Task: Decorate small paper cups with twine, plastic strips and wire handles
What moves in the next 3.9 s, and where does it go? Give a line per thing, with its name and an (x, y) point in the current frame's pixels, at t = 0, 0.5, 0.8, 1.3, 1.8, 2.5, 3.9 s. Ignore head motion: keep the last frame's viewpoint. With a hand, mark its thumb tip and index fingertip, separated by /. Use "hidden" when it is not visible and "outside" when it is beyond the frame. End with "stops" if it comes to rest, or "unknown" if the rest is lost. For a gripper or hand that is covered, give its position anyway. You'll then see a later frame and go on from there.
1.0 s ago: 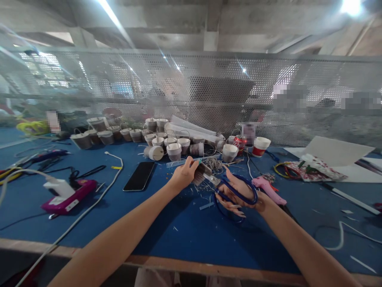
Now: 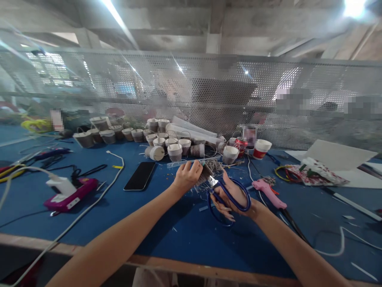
left hand: (197, 169)/(198, 166) (196, 168)/(197, 168) (196, 167)/(197, 167) (195, 167)/(197, 171) (197, 168)/(198, 172) (200, 172)/(201, 174) (201, 173)/(201, 179)
right hand: (224, 171)/(214, 201) (222, 173)/(208, 202) (221, 176)/(205, 202) (218, 176)/(205, 203) (219, 174)/(211, 202) stops

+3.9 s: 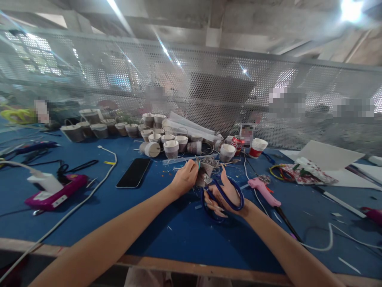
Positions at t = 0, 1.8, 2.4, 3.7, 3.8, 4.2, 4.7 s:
blue-handled scissors: (217, 191) (239, 178) (228, 171) stops
twine-wrapped paper cup: (204, 172) (207, 170) (207, 170) (206, 168) (206, 168) (207, 168) (207, 165)
left hand: (198, 171)/(197, 177) (206, 173)/(197, 157) (203, 173)/(207, 163) (201, 173)/(203, 160) (201, 173)/(203, 160) (201, 173)/(204, 160) (201, 169)/(195, 152)
right hand: (224, 169)/(210, 198) (230, 168)/(235, 177) (226, 175)/(229, 174) (229, 174)/(232, 176) (230, 176)/(233, 178) (235, 172)/(234, 170) (217, 170)/(213, 168)

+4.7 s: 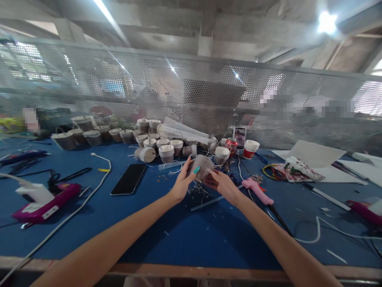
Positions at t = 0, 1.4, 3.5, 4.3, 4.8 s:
twine-wrapped paper cup: (202, 168) (206, 178) (196, 174) (194, 172) (192, 171)
pink hot glue gun: (255, 189) (255, 189) (247, 180) (232, 164) (221, 174)
left hand: (196, 172)/(190, 156) (177, 168)/(181, 158) (195, 174)/(195, 167) (195, 173)/(194, 165) (193, 170)/(191, 165)
right hand: (211, 172)/(208, 171) (202, 186)/(209, 168) (246, 181)/(257, 179) (227, 166)/(226, 173) (217, 175)/(215, 182)

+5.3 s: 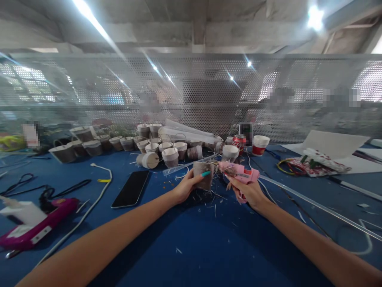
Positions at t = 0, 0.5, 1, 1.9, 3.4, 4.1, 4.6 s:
left hand: (205, 175)/(204, 169) (206, 175)/(203, 167) (201, 170)/(202, 167) (206, 176)/(203, 168) (203, 179)/(201, 162) (206, 185)/(204, 164) (205, 186)/(203, 162)

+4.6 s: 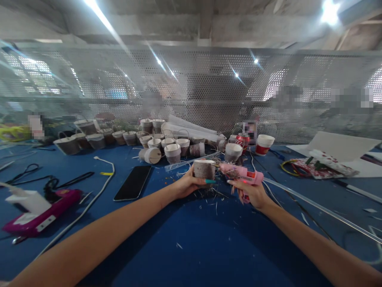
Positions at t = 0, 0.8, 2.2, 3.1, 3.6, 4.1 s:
left hand: (207, 183)/(205, 159) (207, 182)/(208, 167) (206, 180)/(209, 168) (205, 180)/(210, 169) (205, 178)/(211, 169) (210, 182)/(214, 171)

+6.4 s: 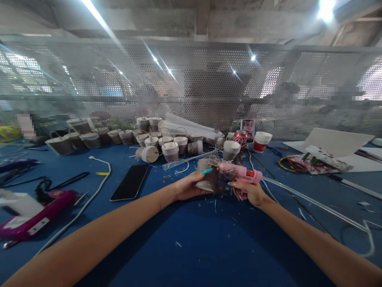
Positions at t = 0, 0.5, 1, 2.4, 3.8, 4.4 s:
left hand: (205, 176)/(216, 172) (200, 166)/(218, 175) (200, 166)/(217, 177) (202, 171)/(216, 176) (198, 165)/(219, 179) (198, 166)/(218, 178)
right hand: (229, 182)/(236, 189) (230, 184)/(223, 176) (231, 182)/(224, 175) (231, 182)/(224, 176) (231, 186)/(222, 175) (231, 189)/(221, 177)

